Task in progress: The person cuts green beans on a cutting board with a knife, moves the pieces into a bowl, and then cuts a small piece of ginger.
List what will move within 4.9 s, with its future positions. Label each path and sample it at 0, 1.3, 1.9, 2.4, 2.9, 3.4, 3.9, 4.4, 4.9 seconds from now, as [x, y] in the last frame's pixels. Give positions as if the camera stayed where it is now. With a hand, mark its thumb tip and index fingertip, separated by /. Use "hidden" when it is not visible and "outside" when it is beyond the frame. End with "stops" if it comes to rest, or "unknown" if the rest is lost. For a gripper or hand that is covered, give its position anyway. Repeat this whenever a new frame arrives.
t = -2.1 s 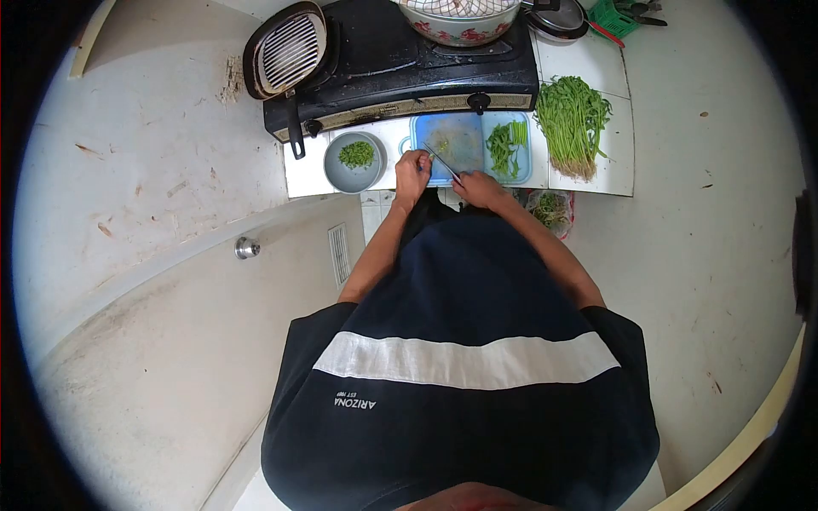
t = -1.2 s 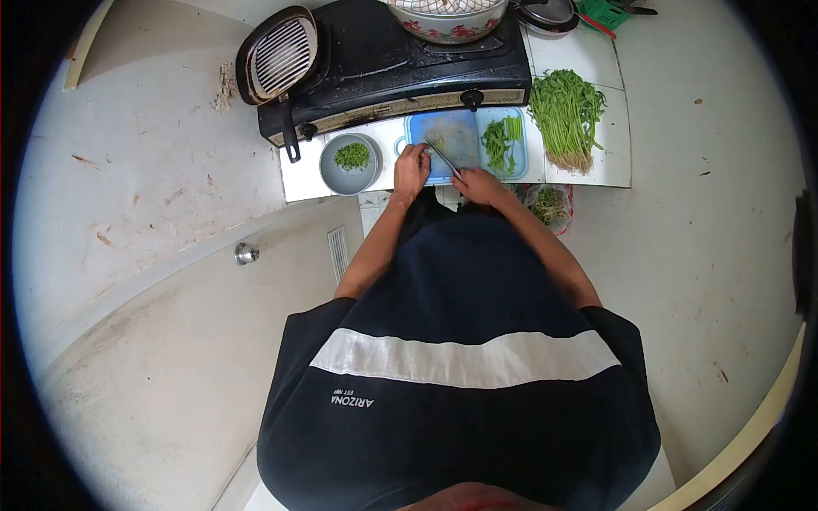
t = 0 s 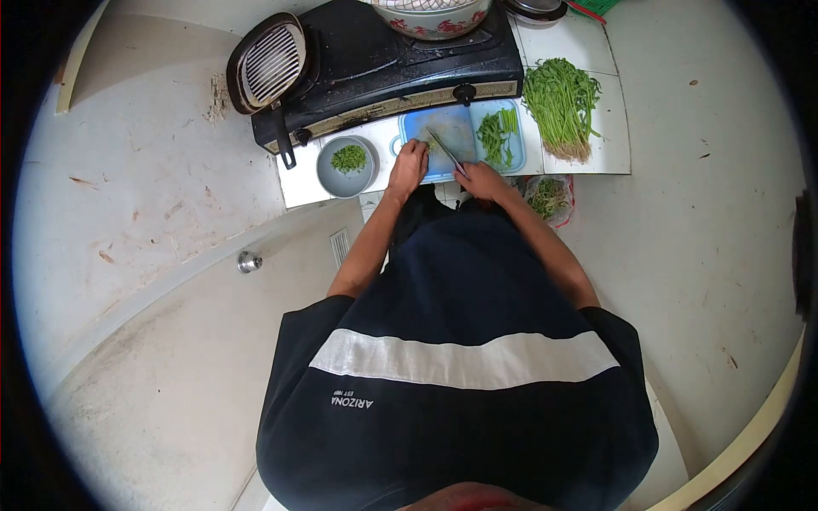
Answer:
small knife with red handle: [450, 156] [447, 165] [440, 166] [443, 168] [447, 163] [442, 168] [438, 163] stops
left hand: [425, 153]/[427, 149] [424, 157]/[424, 155] [423, 157]/[424, 157] [422, 157]/[422, 158] [423, 157]/[422, 155] [422, 159]/[422, 157] [420, 161]/[422, 157] [420, 162]/[422, 159] [420, 170]/[423, 164]

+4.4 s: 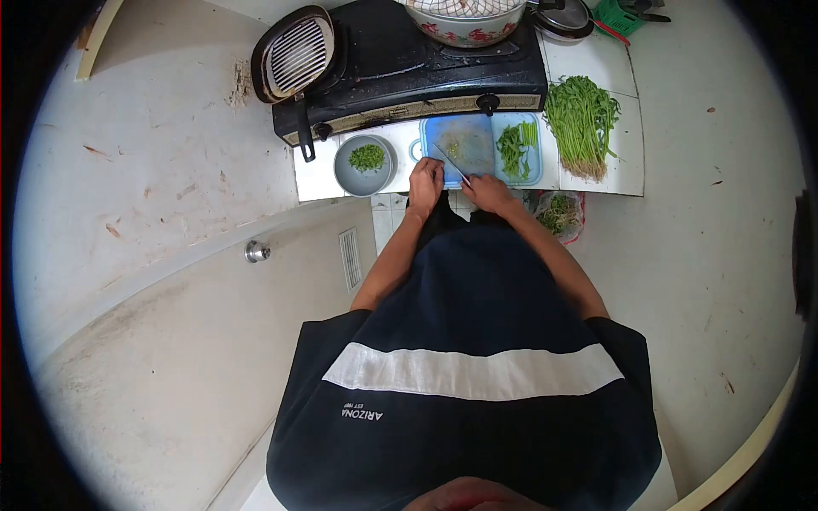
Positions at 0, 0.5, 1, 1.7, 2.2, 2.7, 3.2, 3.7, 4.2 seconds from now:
small knife with red handle: [456, 169] [453, 172] [454, 174] [457, 169] [458, 172] [462, 159] [464, 165] [484, 179] [515, 207]
left hand: [438, 167]/[441, 164] [438, 175]/[442, 170] [439, 181]/[443, 169] [439, 185]/[442, 168] [439, 185]/[440, 168] [445, 176]/[452, 151] [428, 163]/[445, 139] [452, 156]/[465, 142] [514, 147]/[524, 136]
right hand: [462, 186]/[473, 186] [458, 187]/[471, 187] [463, 189]/[473, 187] [467, 184]/[478, 183] [468, 188]/[479, 185] [472, 173]/[484, 169] [476, 188]/[486, 182] [481, 205]/[490, 215] [507, 217]/[510, 227]

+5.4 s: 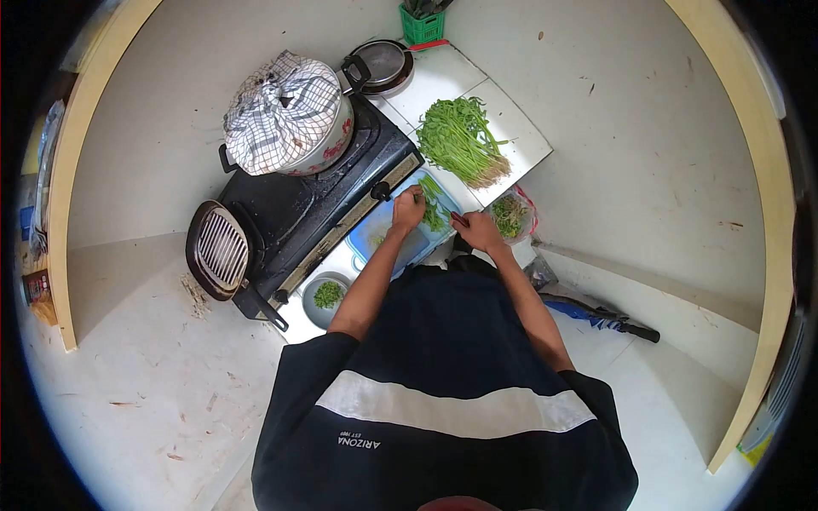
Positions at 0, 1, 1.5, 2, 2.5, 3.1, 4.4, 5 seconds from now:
small knife with red handle: [445, 212] [440, 205] [449, 215] [430, 243] [416, 249] [397, 245] [400, 247] [396, 257]
small bunch of green stalks: [421, 195] [418, 193] [416, 195] [389, 256] [377, 266] [372, 274] [377, 262] [380, 259]
left hand: [421, 195]/[420, 186] [420, 191]/[416, 190] [418, 197]/[418, 194] [395, 263]/[393, 260] [378, 272]/[374, 268] [375, 278]/[370, 275] [380, 268]/[373, 262] [381, 264]/[377, 260]
right hand: [452, 222]/[465, 227] [448, 219]/[459, 228] [456, 229]/[469, 231] [444, 251]/[453, 246] [430, 258]/[440, 250] [414, 242]/[416, 231] [418, 253]/[424, 243] [411, 266]/[421, 258]

